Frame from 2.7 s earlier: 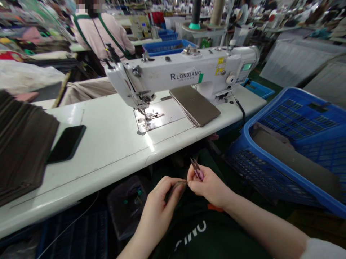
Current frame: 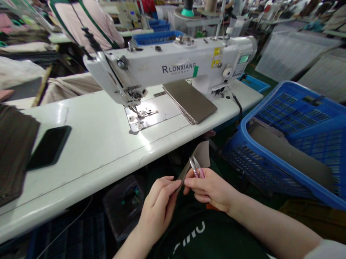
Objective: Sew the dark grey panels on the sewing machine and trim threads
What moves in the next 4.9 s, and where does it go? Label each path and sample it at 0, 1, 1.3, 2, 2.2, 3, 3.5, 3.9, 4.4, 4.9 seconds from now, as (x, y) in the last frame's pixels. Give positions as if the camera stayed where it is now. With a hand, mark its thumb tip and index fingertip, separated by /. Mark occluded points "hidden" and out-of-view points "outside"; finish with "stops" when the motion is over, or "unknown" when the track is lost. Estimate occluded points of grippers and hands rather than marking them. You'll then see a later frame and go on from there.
dark grey panel with beige underside: (190, 167) (192, 169) (196, 164) (183, 187) (188, 173) (194, 179) (196, 175) (179, 194) (173, 198) (185, 180)
pink thread snips: (196, 168) (202, 174) (202, 176) (203, 174) (202, 170) (216, 193) (213, 193) (212, 159) (220, 151) (221, 146)
left hand: (174, 193)/(182, 183) (178, 201)/(188, 196) (183, 194)/(186, 187) (179, 182)/(182, 180) (178, 187)/(181, 182) (181, 204)/(191, 194) (183, 200)/(193, 186) (167, 180)/(166, 178) (139, 179)/(140, 177) (171, 184)/(169, 179)
right hand: (185, 183)/(187, 184) (188, 188)/(192, 187) (191, 189)/(194, 188) (194, 177)/(194, 178) (188, 181)/(188, 183) (206, 204)/(208, 203) (201, 200)/(200, 200) (203, 162)/(197, 147) (214, 161)/(214, 160) (216, 151)/(217, 149)

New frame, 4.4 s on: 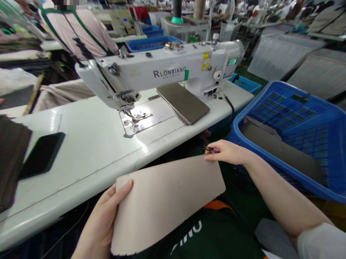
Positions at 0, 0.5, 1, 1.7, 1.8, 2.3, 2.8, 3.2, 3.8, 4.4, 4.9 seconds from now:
dark grey panel with beige underside: (168, 198) (180, 180) (185, 171) (188, 162) (188, 164) (181, 186) (183, 185) (182, 184) (178, 191) (164, 205) (167, 205)
pink thread snips: (212, 150) (214, 146) (186, 180) (182, 186) (182, 185) (180, 185) (180, 185) (181, 184) (186, 162) (166, 176) (169, 177)
left hand: (134, 181)/(136, 180) (165, 185)/(164, 180) (172, 192)/(175, 180) (172, 192)/(175, 188) (173, 191)/(177, 188) (173, 187)/(176, 184) (170, 187)/(173, 184) (170, 187)/(173, 183) (167, 188)/(170, 185) (140, 196)/(149, 189) (32, 255)/(27, 246)
right hand: (207, 160)/(208, 159) (210, 150)/(211, 148) (177, 185)/(177, 187) (179, 187)/(182, 189) (177, 193)/(180, 193) (179, 186)/(180, 184) (178, 192)/(184, 190) (179, 188)/(185, 190) (183, 167)/(186, 169) (160, 183)/(172, 182) (161, 183)/(175, 182)

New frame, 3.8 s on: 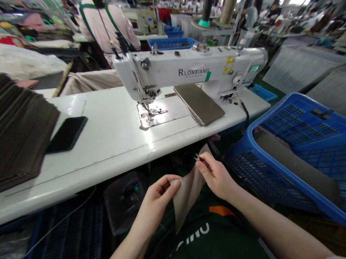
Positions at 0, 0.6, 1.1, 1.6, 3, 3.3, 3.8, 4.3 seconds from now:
dark grey panel with beige underside: (189, 187) (174, 199) (176, 199) (178, 196) (177, 198) (182, 194) (188, 182) (188, 182)
pink thread snips: (201, 160) (178, 171) (179, 173) (181, 172) (178, 169) (177, 168) (177, 122) (185, 122)
red lighter: hidden hidden hidden (55, 214) hidden (173, 208) (183, 197) (184, 196)
left hand: (180, 182)/(181, 180) (153, 185)/(160, 181) (50, 223)/(46, 214) (37, 233)/(48, 229) unknown
right hand: (198, 165)/(200, 167) (173, 176)/(183, 178) (172, 177)/(185, 178) (174, 177)/(187, 178) (171, 174)/(184, 177) (170, 173)/(181, 174) (178, 130)/(177, 120) (192, 196)/(185, 187)

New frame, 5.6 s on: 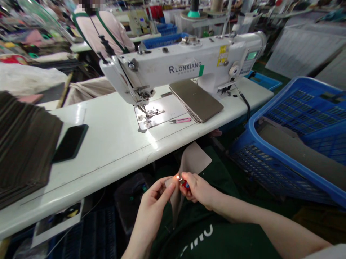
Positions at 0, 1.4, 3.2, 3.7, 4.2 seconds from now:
dark grey panel with beige underside: (187, 169) (184, 185) (183, 187) (124, 190) outside
red lighter: (185, 184) (189, 172) (189, 171) (203, 157) (188, 170)
right hand: (182, 174)/(186, 192) (178, 179)/(180, 180) (180, 183)/(181, 182) (191, 162)/(186, 159) (176, 177)/(175, 177)

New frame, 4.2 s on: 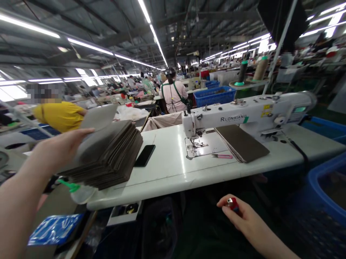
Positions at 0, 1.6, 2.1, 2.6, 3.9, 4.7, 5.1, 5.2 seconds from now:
dark grey panel with beige underside: (97, 124) (121, 124) stops
dark grey panel with beige underside: (243, 143) (243, 143) (243, 143) (241, 140) (187, 172) (188, 170) stops
pink thread snips: (223, 156) (223, 156) (234, 153) hidden (199, 156) stops
left hand: (84, 135)/(92, 132) (130, 199)/(127, 188) unknown
right hand: (223, 206)/(220, 207) (197, 165)/(194, 160) (233, 152)/(232, 151) (261, 159)/(245, 150) (200, 153)/(194, 147) stops

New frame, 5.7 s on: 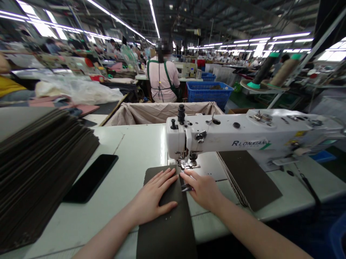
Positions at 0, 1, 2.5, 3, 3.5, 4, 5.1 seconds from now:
dark grey panel with beige underside: (166, 219) (163, 216) (160, 160) (159, 151) (159, 151) (159, 150) (143, 209)
left hand: (175, 204)/(179, 177) (172, 196)/(179, 176) (170, 190)/(177, 176) (170, 186)/(175, 171) (172, 185)/(175, 168) (172, 185)/(174, 166) (152, 188)/(148, 172)
right hand: (189, 187)/(181, 173) (190, 187)/(181, 174) (190, 187)/(181, 175) (191, 187)/(181, 175) (191, 187)/(181, 175) (191, 187)/(181, 176) (194, 189)/(186, 179)

